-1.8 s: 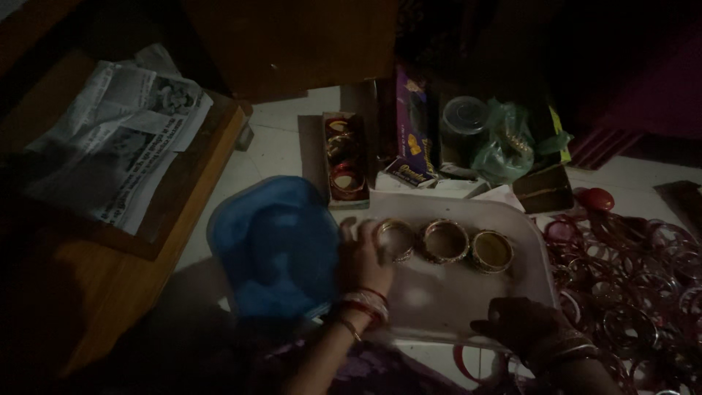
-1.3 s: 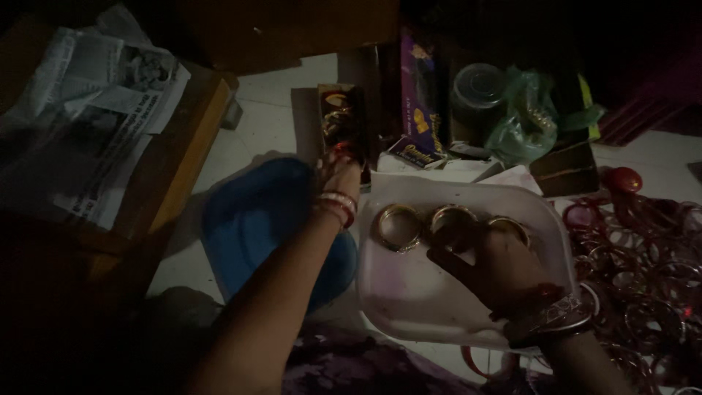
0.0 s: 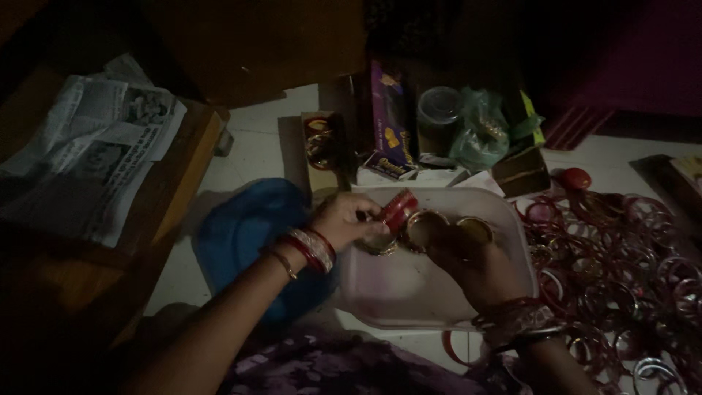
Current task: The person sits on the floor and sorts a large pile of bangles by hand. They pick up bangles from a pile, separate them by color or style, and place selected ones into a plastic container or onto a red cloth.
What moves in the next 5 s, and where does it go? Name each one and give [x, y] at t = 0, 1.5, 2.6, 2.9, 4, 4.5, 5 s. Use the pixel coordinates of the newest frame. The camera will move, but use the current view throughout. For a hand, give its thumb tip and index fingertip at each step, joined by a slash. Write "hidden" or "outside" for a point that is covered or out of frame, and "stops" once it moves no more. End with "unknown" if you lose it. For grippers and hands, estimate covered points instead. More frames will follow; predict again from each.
red bangle set: [397, 211] [414, 235] [414, 252] [411, 252] [379, 286] stops
dark red bangles: [405, 204] [443, 239] hidden hidden hidden hidden hidden
left hand: [388, 229]/[386, 223] [401, 264]/[399, 249] [409, 270]/[407, 257] [401, 271]/[398, 260] [367, 284]/[367, 282] [445, 294]/[439, 281] [499, 325]/[496, 308]
right hand: [441, 253]/[445, 238] [458, 261]/[451, 238] [564, 269]/[569, 258] [565, 267]/[574, 256] [483, 272]/[487, 254] [565, 282]/[554, 262] [588, 346]/[599, 323]

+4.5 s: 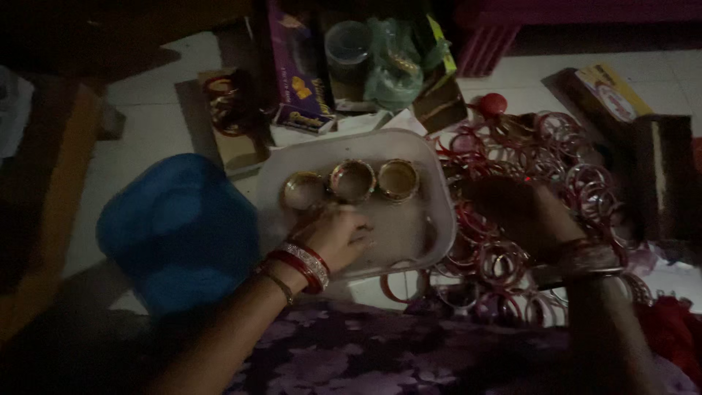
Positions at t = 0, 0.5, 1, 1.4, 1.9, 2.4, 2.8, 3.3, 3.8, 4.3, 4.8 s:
translucent white plastic container: [355, 204] [355, 204] [360, 211] [358, 218] [369, 213] stops
red-orange beaded bangles: hidden hidden hidden hidden hidden hidden hidden [485, 197] [499, 206] [486, 193] [478, 206]
dark green bangle: hidden hidden hidden hidden hidden hidden hidden [484, 179] [496, 185] [511, 189] [603, 169]
bronze-gold bangle set: hidden hidden hidden hidden hidden hidden hidden hidden [506, 215] [497, 209] [487, 202]
left hand: [372, 244]/[366, 232] [426, 262]/[423, 245] [457, 268]/[454, 223] [451, 260]/[451, 208] [455, 252]/[451, 208] [460, 247]/[454, 204] [457, 249]/[454, 205] [472, 233]/[466, 193] [489, 216]/[483, 196] [492, 206]/[492, 200] [476, 193]/[484, 197]
right hand: [482, 208]/[471, 189] [510, 260]/[518, 237] [490, 245]/[510, 229] [460, 214]/[461, 185] [532, 209]/[538, 199] [464, 207]/[465, 178] [453, 206]/[463, 180] [501, 204]/[502, 169] [521, 211]/[509, 184] [528, 198]/[517, 180] [589, 173]/[604, 164]

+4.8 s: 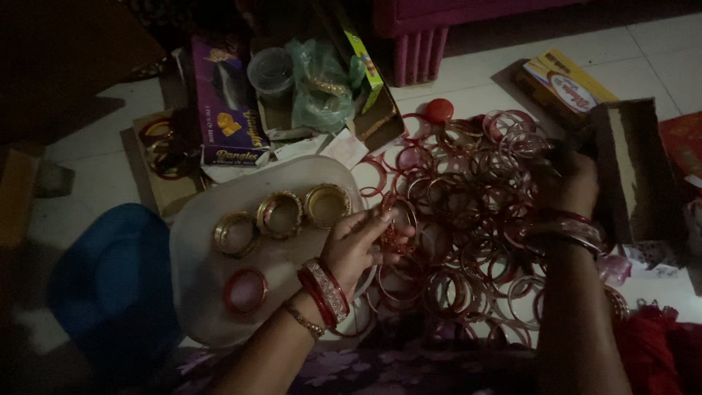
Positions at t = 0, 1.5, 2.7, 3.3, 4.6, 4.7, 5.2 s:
red-orange beaded bangles: [393, 225] [391, 207] [340, 254] [357, 259] hidden hidden hidden
bronze-gold bangle set: [403, 219] [398, 212] [348, 258] [356, 267] [348, 247] stops
left hand: [386, 213]/[402, 213] [382, 201]/[378, 220] [335, 281]/[334, 272] [347, 264]/[345, 260] [408, 264]/[423, 244] [409, 260]/[422, 243] [432, 217]/[437, 223]
right hand: [538, 165]/[553, 154] [402, 229]/[405, 222] [360, 227]/[356, 202] [383, 230]/[379, 206] [576, 236]/[584, 227] [587, 234]/[593, 225] [472, 226]/[465, 219]

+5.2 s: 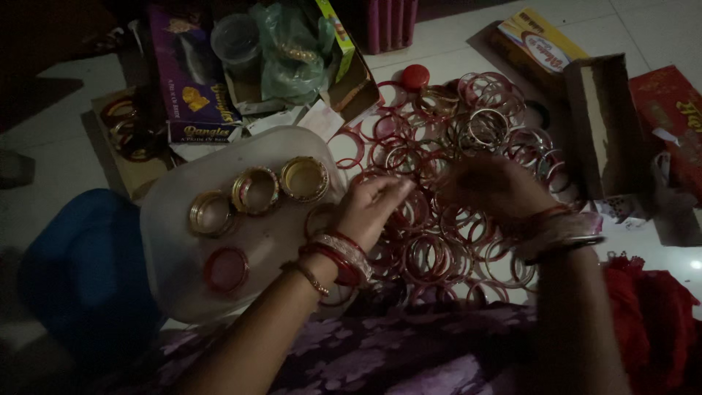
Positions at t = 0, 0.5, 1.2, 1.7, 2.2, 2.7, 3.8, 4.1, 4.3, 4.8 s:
red-orange beaded bangles: hidden [396, 202] [395, 199] [397, 188] [386, 171] [380, 166] [354, 164] [356, 166] [359, 169] [365, 169]
left hand: [407, 187]/[413, 194] [389, 178]/[396, 187] [396, 186]/[399, 190] [406, 187]/[406, 190] [388, 178]/[390, 170] [393, 174]/[385, 161] [360, 163]/[360, 155] [361, 164]/[362, 157] [367, 165]/[367, 163] [375, 171]/[375, 165]
right hand: [446, 193]/[440, 188] [449, 213]/[449, 207] [443, 211]/[449, 215] [427, 186]/[444, 191] [408, 183]/[407, 175] [384, 223]/[389, 185] [453, 188]/[454, 173] [454, 178]/[455, 171] [455, 178]/[456, 181] [435, 200]/[448, 199]

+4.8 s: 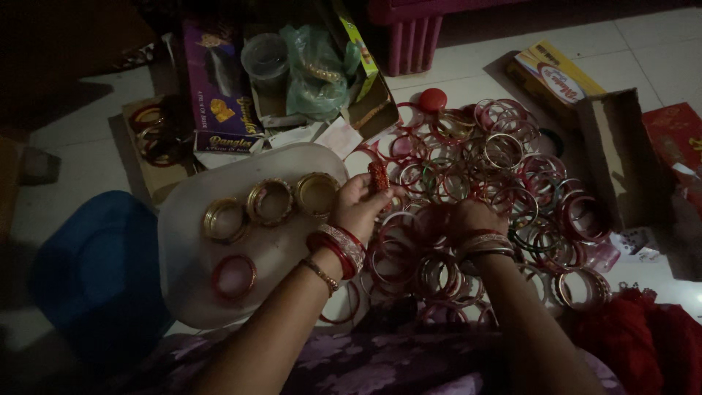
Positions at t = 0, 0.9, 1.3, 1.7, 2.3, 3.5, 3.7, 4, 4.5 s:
red-orange beaded bangles: [380, 184] [383, 186] [395, 188] [413, 195] [421, 198] [315, 237] [285, 237] [283, 236] [293, 233]
left hand: [389, 187]/[390, 181] [396, 194]/[378, 180] [417, 198]/[387, 181] [433, 209]/[419, 199] [434, 220]/[419, 195] [316, 250]/[324, 245] [293, 250]/[304, 236] [280, 236]/[281, 211] [281, 232]/[282, 216]
right hand: [445, 217]/[458, 218] [450, 217]/[464, 218] [461, 199]/[468, 192] [449, 203]/[447, 197] [476, 204]/[467, 189] [353, 196]/[350, 183] [297, 223]/[297, 219] [294, 260]/[293, 245] [290, 260]/[291, 247]

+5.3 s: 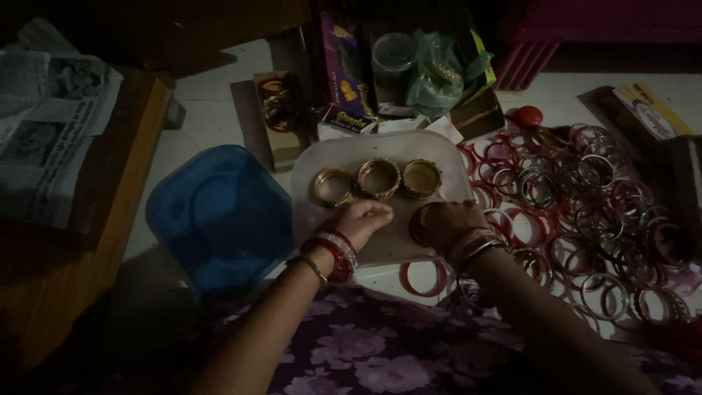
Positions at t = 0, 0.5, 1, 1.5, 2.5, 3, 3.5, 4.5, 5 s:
translucent white plastic container: [382, 202] [382, 202] [380, 203] [379, 202] [398, 200] stops
thin silvery bangle: hidden hidden hidden hidden hidden hidden hidden [514, 207] [497, 215]
left hand: [391, 214]/[391, 213] [408, 230]/[402, 217] [406, 261]/[417, 251] [404, 261]/[409, 250] [463, 254]/[464, 229] [479, 269]/[475, 224] [481, 271]/[481, 233] [484, 256]/[479, 229] [490, 218]/[484, 213]
right hand: [435, 235]/[437, 231] [418, 234]/[420, 235] [465, 284]/[447, 268] [458, 293]/[457, 260] [548, 258]/[560, 263] [491, 215]/[499, 213] [514, 228]/[508, 231] [531, 220]/[523, 216] [519, 215]/[507, 211]

